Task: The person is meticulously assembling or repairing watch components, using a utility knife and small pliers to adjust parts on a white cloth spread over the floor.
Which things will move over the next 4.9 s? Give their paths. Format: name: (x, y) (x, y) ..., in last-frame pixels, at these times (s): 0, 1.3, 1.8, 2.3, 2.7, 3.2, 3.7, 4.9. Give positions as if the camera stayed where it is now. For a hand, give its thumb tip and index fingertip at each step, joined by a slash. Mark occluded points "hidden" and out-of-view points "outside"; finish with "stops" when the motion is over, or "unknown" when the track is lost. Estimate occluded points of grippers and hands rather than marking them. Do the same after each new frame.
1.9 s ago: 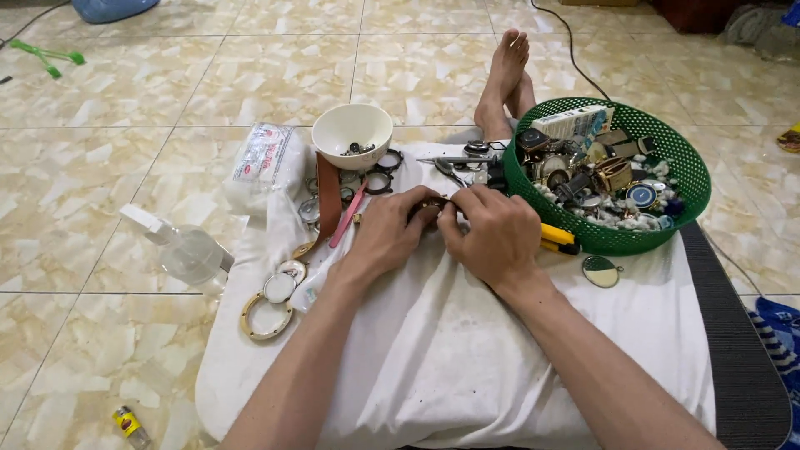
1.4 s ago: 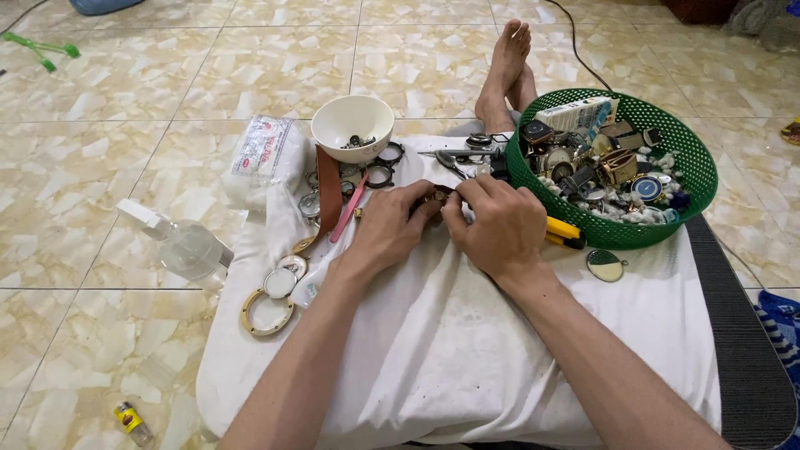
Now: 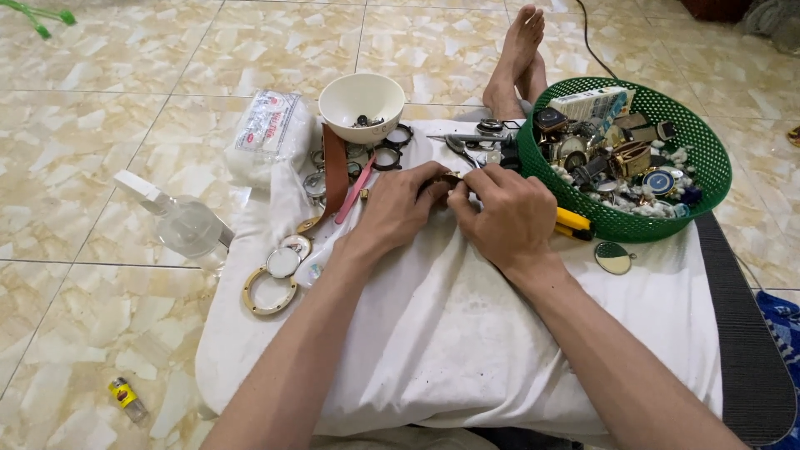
left hand: (442, 186)/(449, 185) (443, 186)/(449, 185) (444, 185)/(449, 180) (446, 192)/(444, 172) (448, 192)/(446, 164) (445, 191)/(445, 165) (445, 194)/(447, 168) (445, 193)/(440, 167)

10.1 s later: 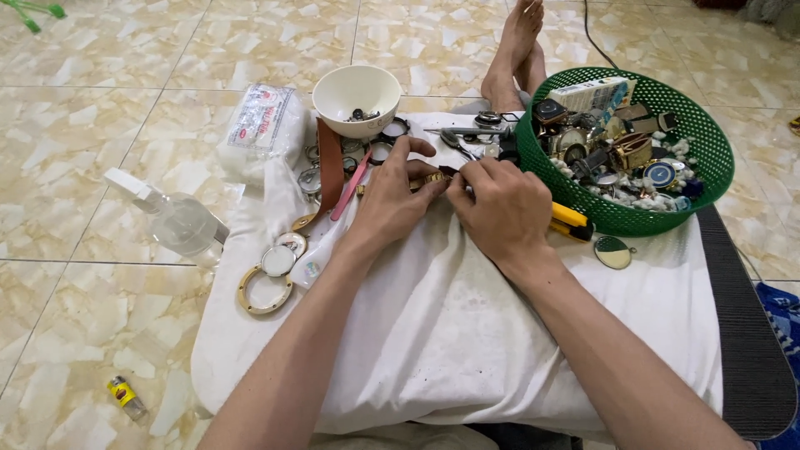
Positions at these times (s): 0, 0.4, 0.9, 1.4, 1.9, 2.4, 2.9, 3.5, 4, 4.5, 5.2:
left hand: (443, 187)/(431, 157) (443, 186)/(432, 157) (444, 185)/(435, 146) (443, 186)/(433, 147) (443, 186)/(433, 150) (442, 188)/(434, 150) (441, 186)/(433, 149) (440, 186)/(432, 149) (439, 186)/(432, 148) (448, 181)/(447, 158) (450, 178)/(428, 140)

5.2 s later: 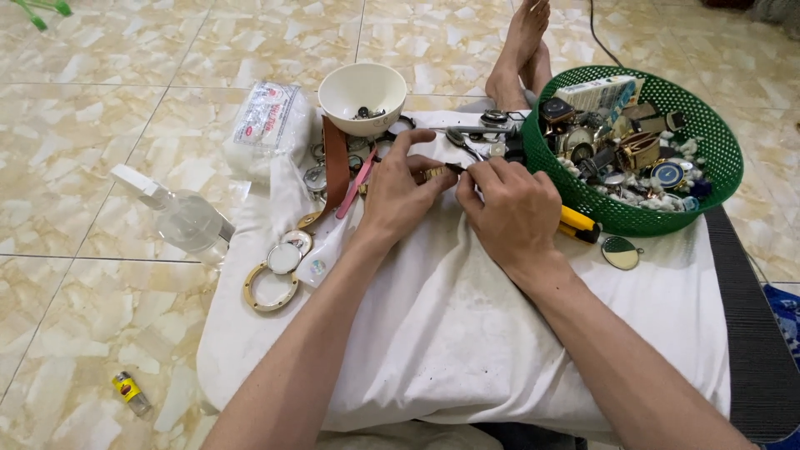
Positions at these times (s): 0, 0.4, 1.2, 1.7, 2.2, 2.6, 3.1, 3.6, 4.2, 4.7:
gold metal-band wristwatch: (434, 172) (436, 173) (421, 162) (437, 161) (434, 158) (435, 161) (438, 163) (437, 164) (436, 165) (427, 168)
yellow and black utility knife: (570, 219) (569, 219) (583, 223) (581, 224) (585, 237) stops
metal tweezers: hidden hidden (483, 165) (483, 165) (483, 165) (483, 165) (508, 153) (507, 153) (484, 158) (463, 162)
left hand: (454, 178)/(433, 140) (454, 179)/(433, 139) (449, 158)/(443, 147) (434, 147)/(442, 147) (444, 169)/(441, 139) (443, 169)/(442, 149) (444, 173)/(445, 149) (444, 175)/(445, 153) (445, 173)/(444, 153) (447, 159)/(453, 147)
right hand: (467, 170)/(472, 176) (465, 169)/(471, 175) (489, 164)/(495, 160) (485, 168)/(486, 168) (493, 182)/(501, 181) (497, 183)/(499, 187) (510, 163)/(516, 157) (504, 154)/(507, 151) (503, 160)/(499, 159) (480, 172)/(473, 168)

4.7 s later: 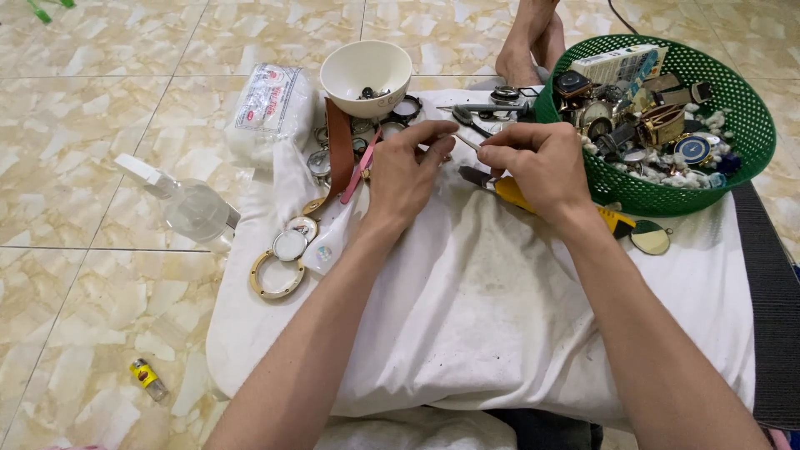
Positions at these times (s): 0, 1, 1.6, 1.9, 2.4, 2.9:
left hand: (452, 140)/(458, 127) (439, 137)/(450, 129) (443, 145)/(445, 125) (434, 159)/(438, 137) (449, 155)/(445, 141) (440, 154)/(438, 143)

